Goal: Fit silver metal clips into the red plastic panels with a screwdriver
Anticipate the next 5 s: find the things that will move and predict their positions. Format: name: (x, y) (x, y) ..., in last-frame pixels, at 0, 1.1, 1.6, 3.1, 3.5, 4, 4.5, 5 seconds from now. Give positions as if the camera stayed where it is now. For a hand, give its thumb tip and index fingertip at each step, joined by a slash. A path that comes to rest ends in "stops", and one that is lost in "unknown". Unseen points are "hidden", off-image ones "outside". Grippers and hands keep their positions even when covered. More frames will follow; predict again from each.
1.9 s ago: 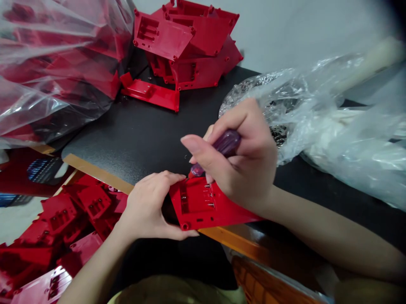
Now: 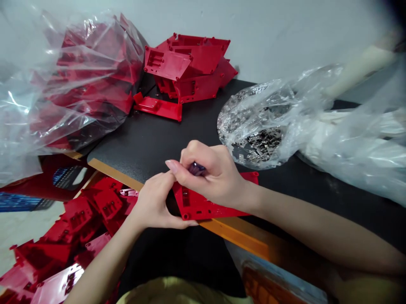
purple-handled screwdriver: (197, 170) (201, 176) (212, 159) (207, 169) (210, 180) (199, 163) (205, 161) (216, 190)
red plastic panel: (213, 204) (212, 204) (216, 198) (201, 203) (196, 205) (215, 198) (209, 200) (216, 227)
left hand: (197, 222)/(188, 177) (197, 222)/(188, 180) (197, 224)/(187, 179) (195, 220)/(187, 180) (195, 219)/(188, 185) (196, 221)/(188, 179) (196, 218)/(187, 180) (181, 244)/(192, 182)
right hand: (169, 167)/(187, 177) (172, 174)/(190, 183) (207, 132)/(222, 142) (178, 170)/(199, 182) (176, 187)/(205, 192) (180, 145)/(197, 162) (173, 156)/(206, 169) (201, 213)/(208, 208)

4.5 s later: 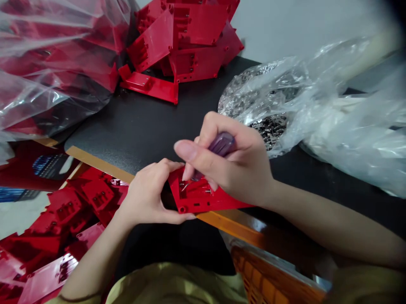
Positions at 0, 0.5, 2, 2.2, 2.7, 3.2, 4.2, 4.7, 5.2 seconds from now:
purple-handled screwdriver: (214, 152) (219, 184) (174, 274) (170, 277) outside hidden (214, 185) (204, 205) (199, 209)
red plastic panel: (208, 193) (218, 226) (134, 286) outside outside hidden (165, 188) (169, 183) (172, 180)
left hand: (194, 212)/(185, 172) (179, 246)/(191, 176) outside outside outside unknown
right hand: (170, 144)/(213, 162) (202, 211)/(208, 202) (150, 287)/(149, 280) (139, 296)/(146, 292) outside unknown

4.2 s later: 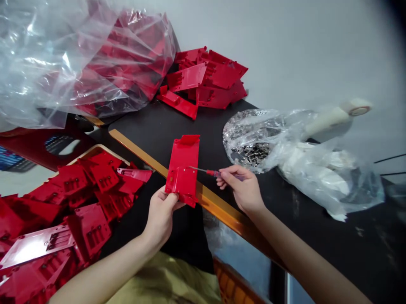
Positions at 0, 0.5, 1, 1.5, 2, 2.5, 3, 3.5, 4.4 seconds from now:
purple-handled screwdriver: (217, 174) (207, 189) (203, 190) (199, 192) (199, 193) (202, 190) (213, 186) (215, 195) (221, 185)
red plastic panel: (184, 169) (183, 169) (185, 169) (185, 167) (186, 168) (187, 168) (189, 173) (192, 167) (196, 158)
left hand: (182, 191)/(184, 191) (180, 191)/(182, 190) (182, 191)/(183, 188) (182, 189)/(182, 187) (180, 185)/(181, 188) (182, 182)/(183, 186) (171, 191)/(177, 194) (189, 196)/(188, 187) (193, 173)/(198, 165)
right hand: (220, 170)/(219, 175) (206, 191)/(199, 186) (202, 194)/(196, 190) (198, 195)/(197, 192) (198, 193)/(199, 196) (193, 189)/(200, 199) (217, 188)/(215, 190) (211, 196)/(208, 195) (218, 186)/(213, 183)

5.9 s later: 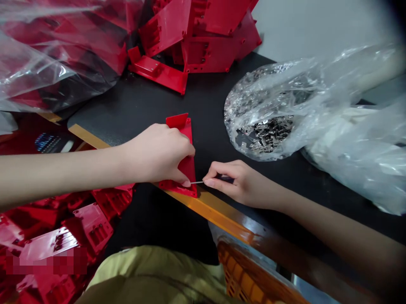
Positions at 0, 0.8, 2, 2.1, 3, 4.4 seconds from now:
purple-handled screwdriver: (217, 179) (233, 174) (214, 166) (211, 166) (180, 167) (240, 154)
red plastic panel: (184, 156) (175, 156) (187, 151) stops
left hand: (184, 177)/(183, 162) (161, 174)/(163, 165) (181, 184)/(190, 185) (181, 184)/(191, 186) (180, 186)/(190, 184) (184, 187)/(191, 182)
right hand: (205, 182)/(209, 187) (239, 185)/(224, 174) unknown

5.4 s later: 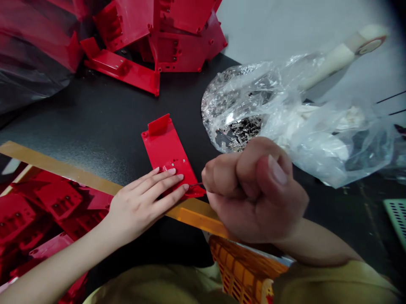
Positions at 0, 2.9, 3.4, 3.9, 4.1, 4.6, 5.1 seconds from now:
purple-handled screwdriver: (203, 182) hidden hidden hidden hidden hidden (268, 167)
red plastic panel: (122, 69) (118, 65) (142, 78) (171, 170) (172, 156) (172, 135) (175, 162)
left hand: (169, 195)/(186, 186) (161, 70)/(153, 55) (161, 65)/(143, 77) (134, 153)/(139, 157) (128, 142)/(147, 151) (155, 134)/(157, 108) (188, 187)/(196, 179)

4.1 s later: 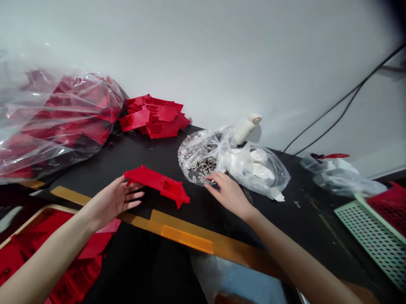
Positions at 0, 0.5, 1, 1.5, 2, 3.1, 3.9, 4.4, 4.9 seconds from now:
red plastic panel: (157, 184) (156, 171) (158, 186) (157, 202) (174, 202) (174, 203) (174, 203) (173, 202) (175, 205)
small silver metal clip: hidden hidden (197, 164) (197, 179) (191, 177) (181, 167) (174, 174) stops
left hand: (134, 176)/(143, 182) (147, 171)/(149, 159) (165, 200)/(170, 196) (171, 190)/(158, 190) (170, 187)/(162, 194) (164, 187)/(160, 182) (164, 190)/(162, 177) (164, 189)/(159, 175) (165, 190)/(154, 174)
right hand: (207, 183)/(204, 180) (186, 165)/(189, 163) (197, 166)/(199, 167) (197, 182)/(195, 176) (192, 174)/(193, 174) (180, 167)/(179, 161) (177, 172)/(175, 174) (192, 168)/(184, 167) unknown

